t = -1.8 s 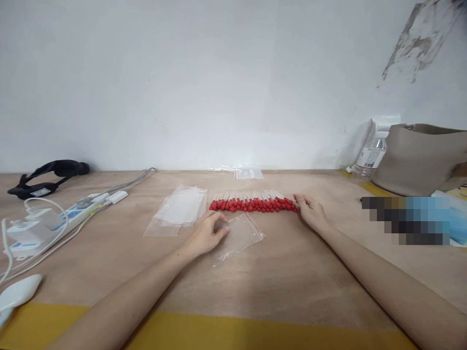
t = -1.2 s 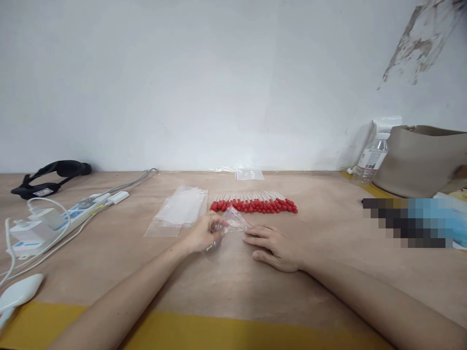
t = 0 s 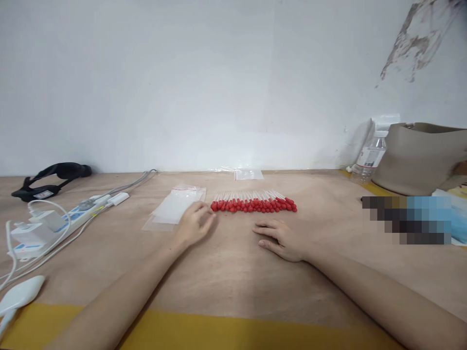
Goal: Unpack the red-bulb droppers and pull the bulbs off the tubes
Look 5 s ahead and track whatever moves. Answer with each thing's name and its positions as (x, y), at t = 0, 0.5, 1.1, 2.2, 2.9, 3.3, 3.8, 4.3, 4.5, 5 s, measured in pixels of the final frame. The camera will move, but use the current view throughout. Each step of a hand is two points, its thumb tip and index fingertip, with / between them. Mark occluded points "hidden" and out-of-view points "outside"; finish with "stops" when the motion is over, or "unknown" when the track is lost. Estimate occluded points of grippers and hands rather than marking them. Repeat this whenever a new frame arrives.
red dropper bulb: hidden (216, 205) (215, 196) (245, 230) (246, 232) (237, 230) (216, 219) (221, 219) stops
clear dropper tube: hidden (220, 195) (229, 184) (254, 229) (256, 232) (260, 229) (265, 218) (263, 222) stops
left hand: (213, 215)/(213, 215) (224, 206)/(220, 203) (214, 199)/(213, 198) (252, 232)/(253, 229) (249, 231)/(248, 237) (240, 228)/(239, 235) (218, 221)/(220, 214) (225, 218)/(218, 212) (225, 214)/(219, 209) (244, 202)/(237, 202)
right hand: (263, 244)/(253, 231) (268, 233)/(260, 225) (269, 232)/(262, 220) (255, 233)/(252, 233) (259, 234)/(259, 239) (266, 232)/(264, 233) (272, 222)/(266, 220) (260, 234)/(261, 227) (259, 235)/(261, 225) (271, 218)/(271, 224)

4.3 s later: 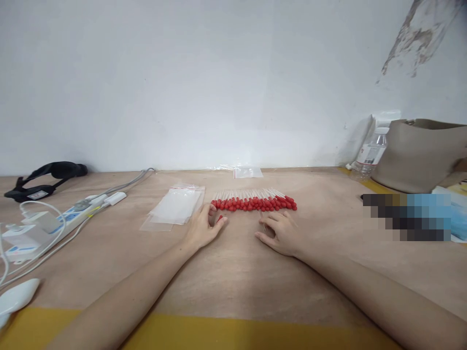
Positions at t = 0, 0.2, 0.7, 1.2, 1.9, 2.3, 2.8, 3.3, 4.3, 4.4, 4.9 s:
red dropper bulb: hidden hidden (235, 201) (235, 197) (241, 227) (245, 229) (246, 234) (245, 237) (212, 215) (214, 219) (215, 219)
clear dropper tube: hidden hidden (238, 193) (245, 184) (258, 226) (255, 229) (255, 235) (256, 238) (266, 216) (266, 218) (265, 221)
left hand: (224, 218)/(216, 212) (224, 213)/(218, 208) (243, 201)/(236, 201) (233, 201)/(232, 202) (238, 229)/(238, 225) (251, 233)/(251, 228) (251, 236)/(246, 237) (250, 240)/(245, 240) (217, 212)/(213, 212) (217, 210)/(213, 212) (212, 207)/(210, 210)
right hand: (260, 233)/(261, 226) (259, 234)/(260, 224) (271, 217)/(271, 223) (271, 219)/(269, 210) (258, 231)/(253, 222) (256, 231)/(252, 229) (259, 235)/(256, 236) (262, 239)/(257, 238) (274, 221)/(269, 220) (271, 223)/(267, 221) (264, 228)/(265, 222)

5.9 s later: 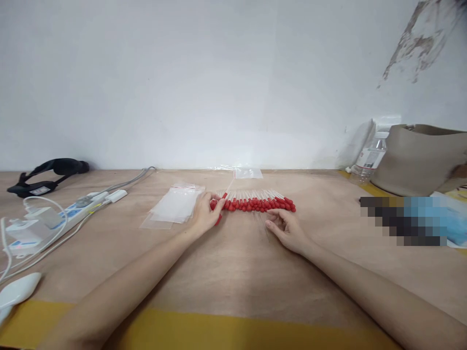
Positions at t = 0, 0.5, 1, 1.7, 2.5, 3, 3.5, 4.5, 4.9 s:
red dropper bulb: (223, 198) (237, 226) (243, 234) (244, 239) (244, 239) (243, 241) (213, 213) (210, 219) (210, 218)
clear dropper tube: (231, 182) (252, 227) (252, 234) (253, 239) (252, 240) (251, 241) (261, 214) (257, 221) (257, 223)
left hand: (223, 201)/(221, 203) (236, 227)/(236, 228) (246, 238)/(245, 235) (246, 242)/(239, 243) (245, 243)/(244, 242) (245, 241)/(240, 243) (216, 213)/(218, 218) (209, 221)/(207, 213) (214, 208)/(211, 205)
right hand: (269, 223)/(268, 213) (259, 233)/(256, 223) (254, 237)/(254, 240) (257, 241)/(255, 240) (255, 242)/(259, 247) (255, 242)/(256, 245) (270, 221)/(263, 214) (266, 223)/(264, 219) (262, 224)/(259, 219)

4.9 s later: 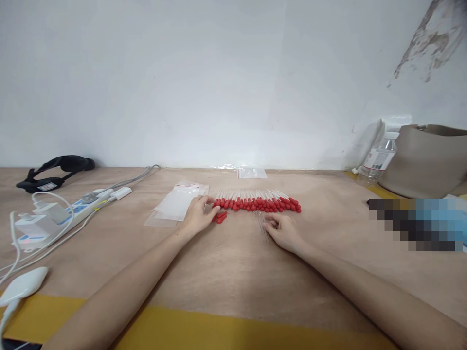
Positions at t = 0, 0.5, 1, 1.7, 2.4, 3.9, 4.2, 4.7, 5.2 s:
red dropper bulb: (215, 203) (215, 201) (236, 217) (246, 235) (239, 236) (210, 210) stops
clear dropper tube: (220, 195) (225, 195) (255, 210) (256, 234) (258, 236) (258, 221) stops
red dropper bulb: hidden hidden hidden hidden hidden (215, 204) (208, 197) (244, 229) (247, 233)
clear dropper tube: hidden hidden hidden hidden hidden (219, 195) (214, 186) (258, 224) (256, 233)
left hand: (218, 207)/(215, 203) (216, 203)/(215, 201) (231, 219)/(233, 217) (251, 238)/(248, 239) (240, 236)/(233, 245) (216, 202)/(213, 206) (209, 197)/(206, 200) (241, 231)/(240, 230) (251, 237)/(250, 234)
right hand: (266, 224)/(263, 218) (266, 220)/(265, 216) (268, 226)/(268, 205) (260, 236)/(255, 236) (270, 237)/(264, 236) (261, 233)/(262, 223) (261, 231)/(263, 219) (266, 232)/(263, 215) (261, 233)/(264, 241)

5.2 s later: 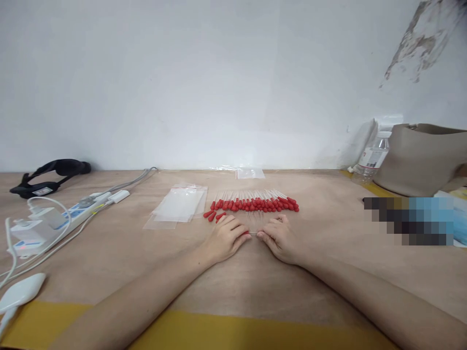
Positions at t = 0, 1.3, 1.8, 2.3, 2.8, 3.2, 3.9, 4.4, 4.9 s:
red dropper bulb: (246, 233) (204, 210) (206, 214) hidden hidden hidden hidden hidden hidden
clear dropper tube: (255, 233) (267, 216) (260, 220) (257, 221) (257, 221) hidden hidden hidden hidden
red dropper bulb: hidden hidden hidden (221, 203) (221, 200) (241, 229) (245, 233) (243, 237) (202, 206)
clear dropper tube: hidden hidden hidden (226, 195) (233, 191) (256, 228) (254, 234) (254, 237) (266, 215)
left hand: (250, 237)/(249, 234) (212, 210)/(209, 207) (212, 203)/(209, 205) (222, 201)/(216, 204) (220, 202)/(219, 203) (240, 230)/(240, 231) (248, 236)/(243, 239) (246, 237)/(241, 244) (207, 202)/(209, 203)
right hand: (260, 233)/(263, 241) (276, 218)/(270, 215) (264, 223)/(261, 221) (256, 232)/(258, 222) (265, 223)/(268, 204) (260, 232)/(256, 225) (260, 236)/(259, 238) (267, 237)/(258, 238) (277, 219)/(269, 216)

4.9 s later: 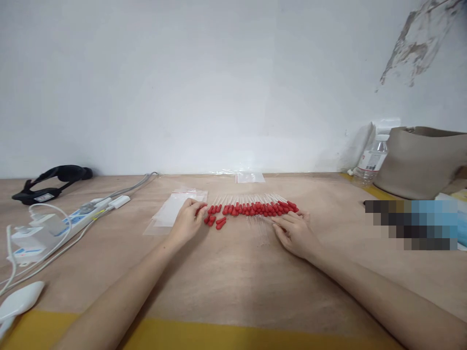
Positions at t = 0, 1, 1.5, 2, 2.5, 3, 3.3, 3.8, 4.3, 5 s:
red dropper bulb: (202, 211) (205, 216) (204, 217) stops
clear dropper tube: (266, 220) (259, 224) (259, 226) (259, 226) hidden hidden hidden hidden hidden hidden
red dropper bulb: hidden (227, 210) (231, 205) (227, 208) (242, 234) (246, 240) (246, 244) (242, 246) (192, 208) (198, 216)
clear dropper tube: hidden (230, 199) (234, 197) (240, 197) (258, 234) (255, 241) (255, 245) (255, 246) (268, 220) (264, 226)
left hand: (207, 207)/(209, 208) (215, 210)/(214, 210) (239, 206)/(234, 208) (231, 211)/(230, 214) (236, 238)/(239, 235) (249, 243)/(247, 244) (249, 245)/(244, 250) (242, 246)/(238, 254) (196, 208)/(200, 200) (204, 212)/(202, 207)
right hand: (277, 223)/(270, 220) (264, 236)/(261, 227) (263, 237)/(261, 224) (268, 228)/(268, 209) (263, 239)/(258, 229) (258, 243)/(257, 246) (260, 246)/(259, 247) (273, 247)/(260, 245) (276, 226)/(269, 224) (265, 238)/(264, 230)

